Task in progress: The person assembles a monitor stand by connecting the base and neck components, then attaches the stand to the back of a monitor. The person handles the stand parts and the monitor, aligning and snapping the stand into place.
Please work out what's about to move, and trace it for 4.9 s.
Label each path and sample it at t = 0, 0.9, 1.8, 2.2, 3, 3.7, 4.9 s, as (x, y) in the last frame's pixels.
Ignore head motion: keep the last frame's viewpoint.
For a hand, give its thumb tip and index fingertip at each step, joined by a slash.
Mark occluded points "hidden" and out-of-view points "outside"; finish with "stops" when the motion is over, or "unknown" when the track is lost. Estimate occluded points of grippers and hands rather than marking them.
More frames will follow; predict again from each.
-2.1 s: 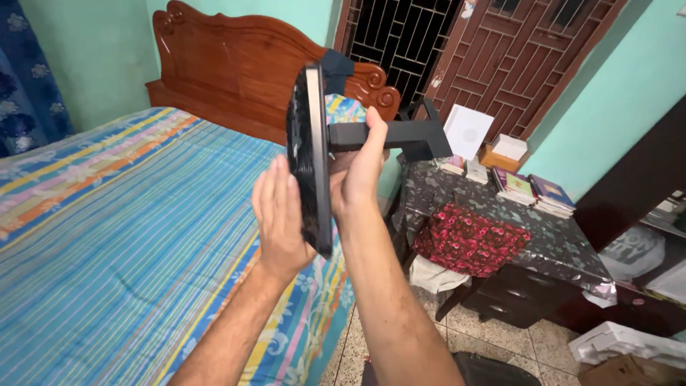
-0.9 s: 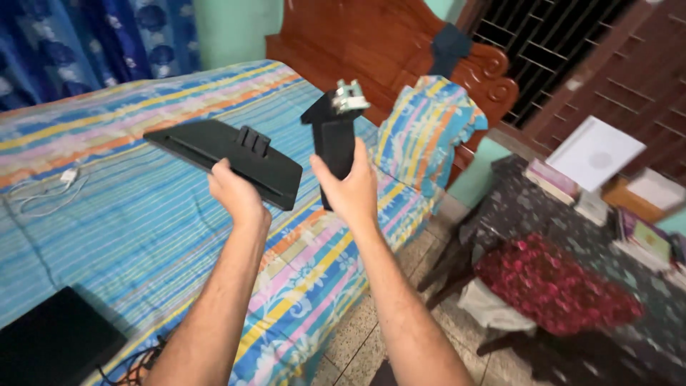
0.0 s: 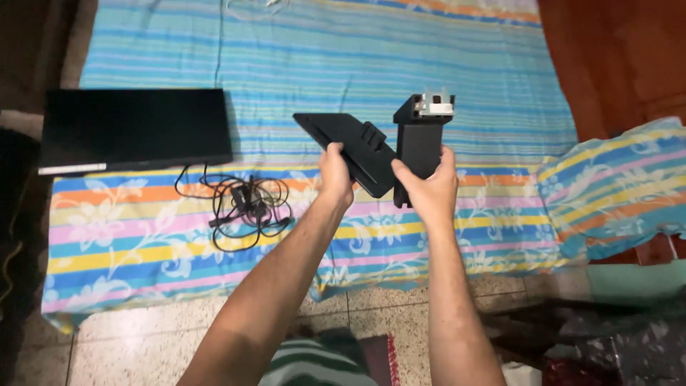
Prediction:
flat black monitor stand base: (352, 148) (408, 163) (388, 175) stops
black stand neck with metal bracket: (419, 148) (455, 135) (404, 124) (332, 125) (201, 177) (161, 170) (5, 122)
left hand: (338, 144)/(344, 139) (404, 157)/(408, 155) (370, 122)/(379, 127) (317, 126)/(324, 123) (174, 173)/(188, 167) (135, 163)/(151, 157) outside/(4, 106)
right hand: (396, 161)/(428, 146) (441, 145)/(455, 137) (392, 138)/(409, 121) (320, 147)/(342, 115) (194, 185)/(187, 163) (174, 169)/(163, 165) (166, 114)/(198, 101)

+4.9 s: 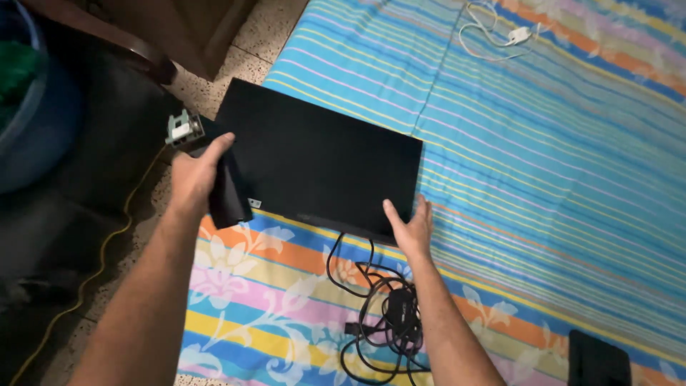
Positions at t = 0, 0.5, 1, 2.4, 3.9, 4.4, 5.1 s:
black stand neck with metal bracket: (217, 172) (226, 163) (224, 173) outside outside outside outside
black MSI monitor: (319, 161) (322, 164) (322, 174) outside outside outside outside
left hand: (228, 137)/(223, 146) (242, 128)/(231, 133) (240, 141)/(217, 151) unknown
right hand: (385, 204)/(423, 194) (378, 199)/(426, 186) (382, 198)/(432, 181) outside outside outside outside

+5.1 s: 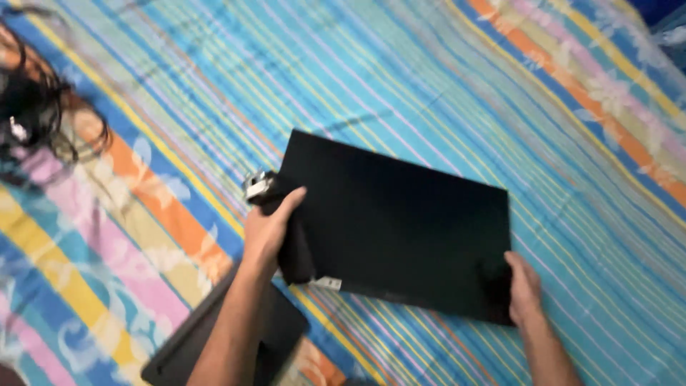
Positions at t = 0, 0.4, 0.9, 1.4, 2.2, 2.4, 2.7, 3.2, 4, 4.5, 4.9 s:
black stand neck with metal bracket: (287, 231) (311, 258) (341, 328) outside (346, 380) (401, 359) (465, 377) outside outside outside outside
black MSI monitor: (394, 229) (398, 229) (400, 264) (378, 240) (433, 255) (533, 246) outside (638, 311) outside (407, 347) (394, 293)
left hand: (299, 194)/(288, 197) (328, 226)/(310, 226) (362, 302)/(328, 284) outside/(355, 361) (353, 355)/(338, 333) (404, 337)/(398, 322) (469, 350)/(468, 336) outside outside outside (261, 385)/(290, 343)
right hand: (509, 256)/(508, 251) (514, 255)/(512, 246) (509, 291)/(507, 281) (509, 315)/(485, 302) (583, 306)/(573, 296) outside outside outside outside outside (297, 360)/(283, 350)

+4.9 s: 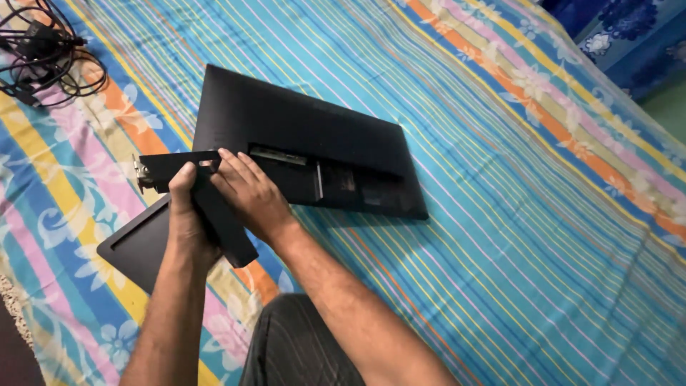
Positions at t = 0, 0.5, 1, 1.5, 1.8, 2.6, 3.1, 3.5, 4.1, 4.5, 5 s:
flat black monitor stand base: (153, 244) (153, 244) (153, 244) (153, 244) (153, 244) (153, 244) (153, 244) (161, 205) (106, 172) stops
black stand neck with metal bracket: (212, 202) (226, 157) (240, 162) (246, 168) (244, 183) (356, 300) (188, 291) (161, 304) (221, 227) (352, 183) (384, 192)
black MSI monitor: (309, 146) (321, 121) (323, 125) (329, 141) (329, 141) (329, 141) (329, 141) (329, 141) (329, 141) (329, 141) (328, 132)
left hand: (184, 167)/(217, 166) (205, 123)/(221, 130) (229, 131)/(240, 141) (234, 137)/(234, 146) (235, 151)/(234, 159) (357, 284)/(351, 275) (153, 275)/(177, 263) (123, 290)/(140, 275) (198, 208)/(208, 211) (251, 166)/(215, 166) (271, 174)/(226, 155)
right hand: (225, 189)/(212, 174) (255, 160)/(239, 132) (265, 179)/(251, 164) (255, 176)/(248, 151) (291, 202)/(281, 172) (348, 327)/(344, 287) (243, 264)/(219, 278) (184, 215)/(201, 208) (205, 240)/(213, 214) (340, 198)/(344, 181) (375, 199)/(383, 182)

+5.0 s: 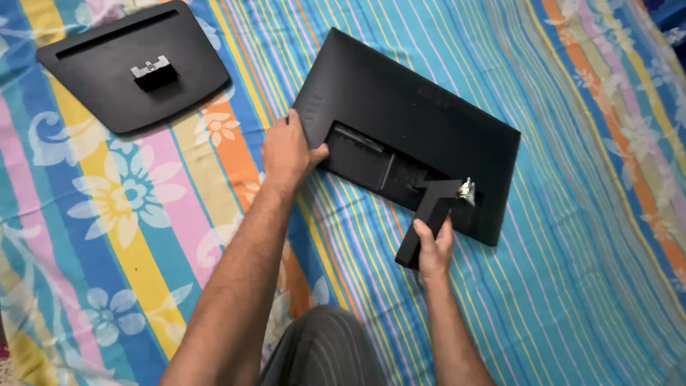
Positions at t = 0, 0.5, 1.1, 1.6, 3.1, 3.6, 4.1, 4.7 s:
black stand neck with metal bracket: (429, 217) (393, 227) (357, 269) (398, 285) (332, 335) (375, 336) (343, 338) outside
black MSI monitor: (405, 135) (344, 175) (217, 311) outside stops
left hand: (325, 150)/(288, 110) (270, 221)/(218, 183) (166, 352)/(80, 322) (237, 375)/(189, 328) (216, 337)/(142, 309) (233, 345)/(176, 313) (222, 336)/(181, 304) (228, 333)/(188, 297)
right hand: (418, 221)/(431, 205) (384, 234)/(399, 216) (347, 285)/(349, 254) (389, 291)/(398, 266) (345, 364)/(319, 322) (388, 346)/(361, 286) (330, 353)/(350, 304) outside/(356, 372)

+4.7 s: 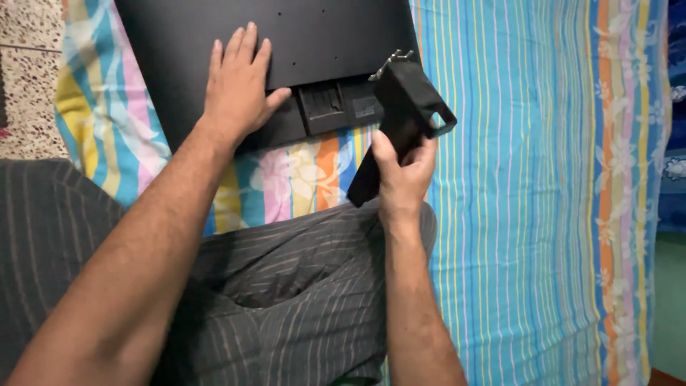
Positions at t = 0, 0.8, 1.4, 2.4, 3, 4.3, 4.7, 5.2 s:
black stand neck with metal bracket: (397, 131) (397, 145) (391, 135) (389, 160) (381, 151) (414, 60) (389, 67) (412, 9)
left hand: (283, 95)/(264, 39) (279, 95)/(261, 36) (280, 91)/(257, 33) (295, 84)/(275, 23) (305, 73)/(275, 17) (306, 84)/(276, 25) (306, 88)/(279, 32) (308, 93)/(279, 32)
right hand: (377, 132)/(409, 107) (448, 124)/(345, 83) (439, 115)/(329, 82) (446, 105)/(329, 83) (458, 87)/(336, 76) (399, 109)/(479, 17) (439, 35)/outside (445, 35)/(412, 1)

